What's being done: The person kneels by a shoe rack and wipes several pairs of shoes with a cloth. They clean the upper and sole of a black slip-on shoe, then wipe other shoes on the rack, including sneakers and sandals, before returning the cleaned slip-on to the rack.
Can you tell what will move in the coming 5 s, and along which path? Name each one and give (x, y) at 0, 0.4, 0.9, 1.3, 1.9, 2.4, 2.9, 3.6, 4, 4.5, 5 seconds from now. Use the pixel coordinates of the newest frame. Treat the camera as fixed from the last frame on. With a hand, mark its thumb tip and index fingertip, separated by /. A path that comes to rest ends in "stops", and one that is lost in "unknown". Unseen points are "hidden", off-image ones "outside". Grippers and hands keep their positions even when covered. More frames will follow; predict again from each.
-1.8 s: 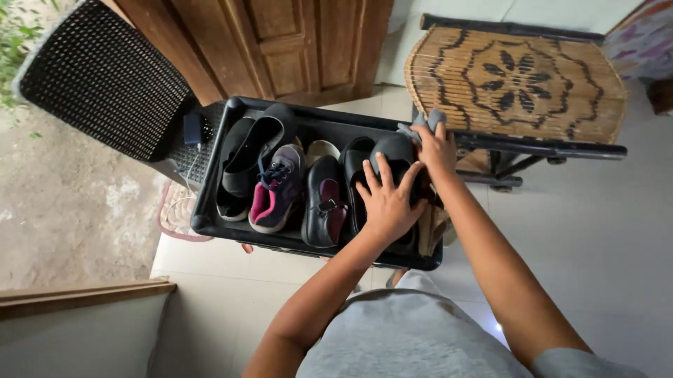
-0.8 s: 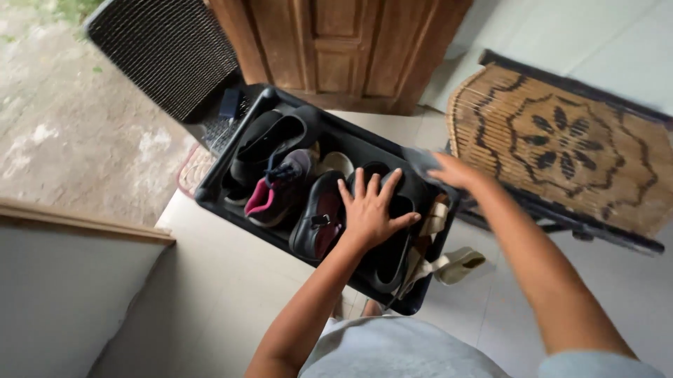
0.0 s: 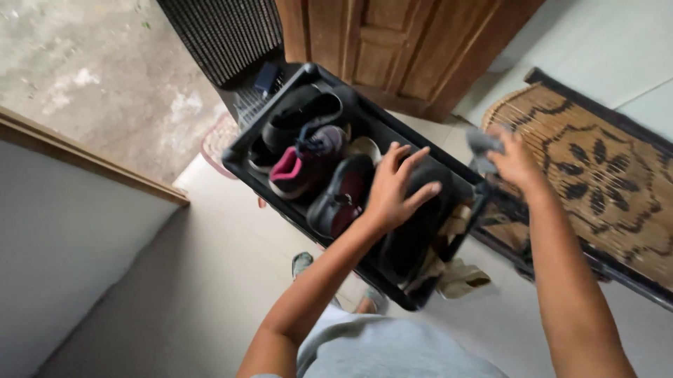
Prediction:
gray cleaning cloth: (485, 150) (321, 91) (310, 69) (270, 101) (312, 89) (386, 74) (473, 85) (382, 168) (401, 158) (357, 90) (353, 118)
black plastic shoe rack: (357, 189) (340, 183) (356, 179) (353, 187) (372, 182) (414, 172) (408, 156) stops
black ballet flat: (308, 118) (308, 118) (308, 118) (308, 118) (308, 118) (308, 118) (308, 118) (399, 71) (402, 75) (407, 74) (404, 92)
purple sneaker with pink lining: (307, 163) (307, 163) (307, 163) (307, 163) (307, 163) (307, 163) (307, 163) (307, 163) (307, 163) (392, 112) (365, 145)
black strap shoe with purple lining: (342, 196) (342, 196) (342, 196) (342, 196) (342, 196) (342, 196) (342, 196) (342, 196) (428, 136) (422, 142) (422, 142)
black slip-on with white sole: (279, 126) (279, 126) (279, 126) (279, 126) (279, 126) (279, 126) (279, 126) (279, 126) (279, 126) (373, 58) (384, 73)
left hand: (438, 188)/(427, 147) (318, 94)/(310, 74) (307, 92)/(310, 79) (270, 109)/(271, 104) (305, 101)/(310, 91) (379, 80)/(384, 69) (472, 71)/(481, 86) (355, 110)/(370, 93) (359, 125)/(368, 105) (337, 118)/(364, 80) (358, 89)/(364, 90)
right hand: (487, 154)/(490, 130) (342, 115)/(349, 95) (281, 156)/(294, 128) (475, 195)/(486, 199) (485, 216)/(496, 219) (523, 239)/(530, 252) (445, 118)/(485, 97) (345, 174)/(388, 165) (381, 167)/(408, 152) (356, 106)/(370, 77) (344, 123)/(359, 118)

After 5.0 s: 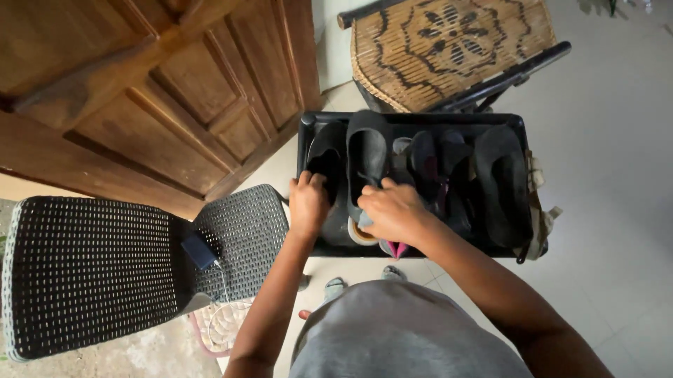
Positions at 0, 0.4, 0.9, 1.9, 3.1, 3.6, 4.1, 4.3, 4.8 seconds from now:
gray cleaning cloth: (365, 217) (385, 213) (402, 248) (471, 219) (537, 227) (536, 245) (569, 233) (552, 208) (537, 216)
black ballet flat: (369, 158) (363, 164) (365, 155) (351, 158) (351, 171) stops
black ballet flat: (504, 186) (504, 186) (504, 186) (504, 186) (503, 164) (506, 165) (496, 156) (494, 116) (481, 132)
purple sneaker with pink lining: (396, 220) (400, 223) (397, 208) (388, 183) stops
black strap shoe with purple lining: (426, 170) (426, 170) (426, 170) (426, 170) (424, 177) (422, 175) (420, 183) stops
black flat with white insole logo: (459, 183) (459, 183) (459, 183) (459, 183) (458, 168) stops
brown sandal with cream straps: (537, 207) (537, 207) (537, 207) (537, 207) (537, 207) (539, 192) (552, 179) (551, 164) (531, 167)
left hand: (319, 189)/(322, 184) (333, 187)/(333, 179) (369, 224)/(371, 184) (376, 216)/(370, 188) (470, 245)/(483, 202) (468, 241)/(463, 204) (513, 226)/(536, 190) (494, 209)/(524, 167) (470, 213)/(497, 177)
right hand: (365, 229)/(369, 213) (382, 228)/(375, 184) (394, 260)/(390, 224) (470, 224)/(473, 188) (528, 221)/(535, 196) (524, 229)/(546, 214) (556, 222)/(570, 195) (540, 215)/(557, 175) (524, 208)/(544, 185)

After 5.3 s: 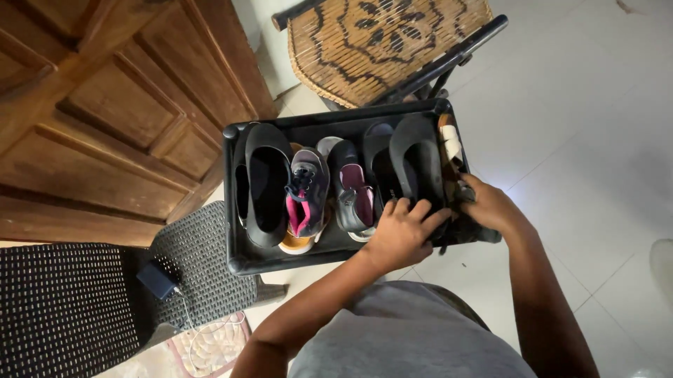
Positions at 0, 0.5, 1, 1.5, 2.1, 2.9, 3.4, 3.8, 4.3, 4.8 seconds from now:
gray cleaning cloth: (469, 213) (464, 227) (467, 192) (329, 246) (386, 238) (348, 237) (319, 210) (330, 236) (325, 228) (348, 224)
black ballet flat: (267, 185) (267, 185) (267, 185) (266, 177) (239, 183) (255, 184) (277, 182) (277, 177) (272, 170) (272, 171)
black ballet flat: (419, 166) (418, 161) (403, 180) stops
purple sneaker with pink lining: (306, 193) (306, 193) (306, 193) (306, 193) (374, 174) (327, 185) (316, 164) (315, 183) (309, 178) (318, 172)
tan strap sandal: (298, 237) (298, 237) (298, 237) (298, 237) (298, 237) (303, 198) (299, 228) hidden hidden hidden
left hand: (424, 242)/(445, 211) (431, 228)/(439, 199) (407, 229)/(401, 194) (273, 207)/(244, 184) (226, 213)/(218, 178) (316, 250)/(316, 251) (295, 233)/(280, 239) (297, 230)/(283, 234) (303, 221)/(290, 200) (321, 220)/(319, 194)
right hand: (456, 206)/(458, 176) (452, 226)/(441, 194) (467, 185)/(472, 153) (322, 257)/(309, 208) (380, 241)/(379, 208) (346, 243)/(335, 219) (320, 222)/(315, 197) (318, 238)/(313, 219) (326, 232)/(309, 193) (354, 232)/(351, 194)

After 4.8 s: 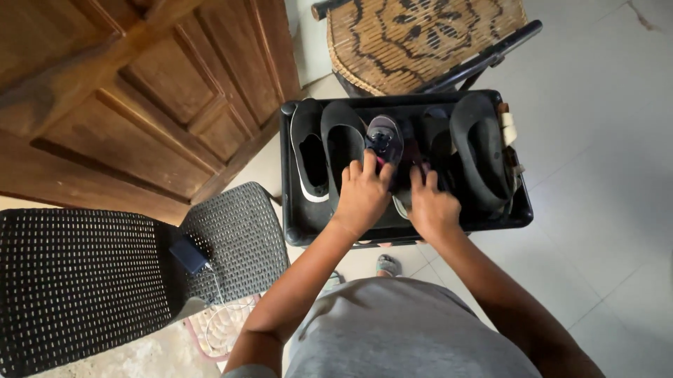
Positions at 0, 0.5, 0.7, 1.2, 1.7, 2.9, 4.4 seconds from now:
gray cleaning cloth: (408, 200) (420, 106) (396, 100) (388, 105) (394, 99) (296, 142) (301, 197)
purple sneaker with pink lining: (384, 147) (383, 156) (385, 173) stops
left hand: (383, 194)/(387, 167) (409, 199)/(389, 154) (404, 179)/(382, 143) (405, 180)/(383, 145) (405, 178)/(385, 139) (300, 165)/(289, 142) (302, 206)/(295, 188)
right hand: (413, 208)/(414, 170) (429, 133)/(426, 99) (405, 110)/(401, 95) (392, 106)/(390, 102) (399, 98)/(391, 83) (319, 172)/(318, 138) (324, 164)/(321, 131)

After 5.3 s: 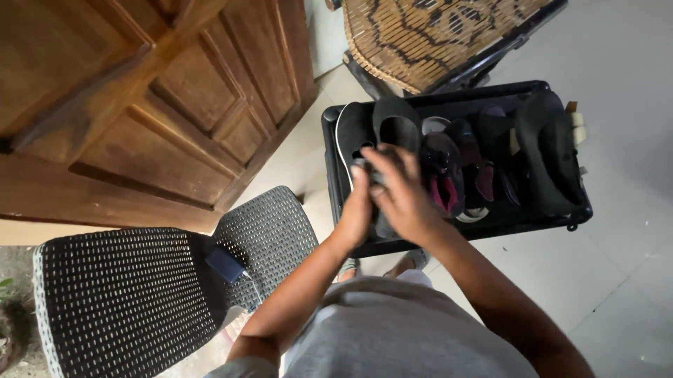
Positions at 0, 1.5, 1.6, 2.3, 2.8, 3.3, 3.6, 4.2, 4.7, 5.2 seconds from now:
gray cleaning cloth: (372, 184) (401, 100) (409, 100) (452, 96) (458, 85) (482, 80) (524, 78) (533, 78) (530, 79) (545, 100)
black plastic shoe rack: (455, 166) (457, 172) (448, 172) (451, 162) (450, 162) (430, 164) (444, 163) (434, 161) (423, 161) (423, 176)
left hand: (356, 169)/(379, 159) (461, 174)/(416, 151) (454, 174)/(412, 150) (459, 167)/(417, 141) (553, 140)/(517, 120) (573, 143)/(554, 109) (561, 142)/(541, 114) (563, 142)/(542, 113) (575, 137)/(552, 107) (633, 94)/(638, 73)
right hand: (374, 187)/(366, 151) (411, 104)/(402, 94) (414, 104)/(405, 97) (445, 101)/(430, 94) (472, 92)/(449, 87) (488, 84)/(473, 69) (532, 88)/(528, 74) (542, 88)/(535, 84) (530, 104)/(525, 95) (547, 102)/(542, 96)

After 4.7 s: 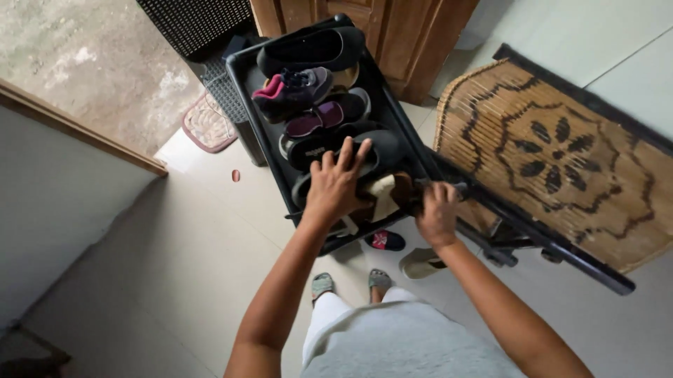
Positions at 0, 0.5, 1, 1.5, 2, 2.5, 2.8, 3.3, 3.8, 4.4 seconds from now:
gray cleaning cloth: (442, 190) (425, 213) (423, 265) (411, 265) (452, 284) (465, 311) (432, 269) (439, 181) (404, 188) (384, 106)
black plastic shoe rack: (334, 132) (326, 145) stops
black slide with red strap: (385, 240) (385, 240) (385, 240) (389, 246) (423, 283) (426, 288) (377, 236) (393, 189) (411, 194) (397, 164)
left hand: (367, 206)/(368, 142) (419, 232)/(433, 214) (395, 283)/(404, 267) (397, 245)/(398, 239) (423, 273)/(421, 274) (444, 323)/(437, 291) (389, 281)/(381, 245) (408, 217)/(409, 188) (419, 224)/(415, 214) (409, 209)/(404, 184)
right hand: (419, 204)/(423, 191) (426, 219)/(426, 205) (430, 261)/(432, 253) (415, 262)/(414, 257) (451, 277)/(460, 263) (459, 305)/(477, 295) (430, 266)/(457, 250) (436, 189)/(422, 174) (387, 191)/(383, 174) (382, 92)/(396, 87)

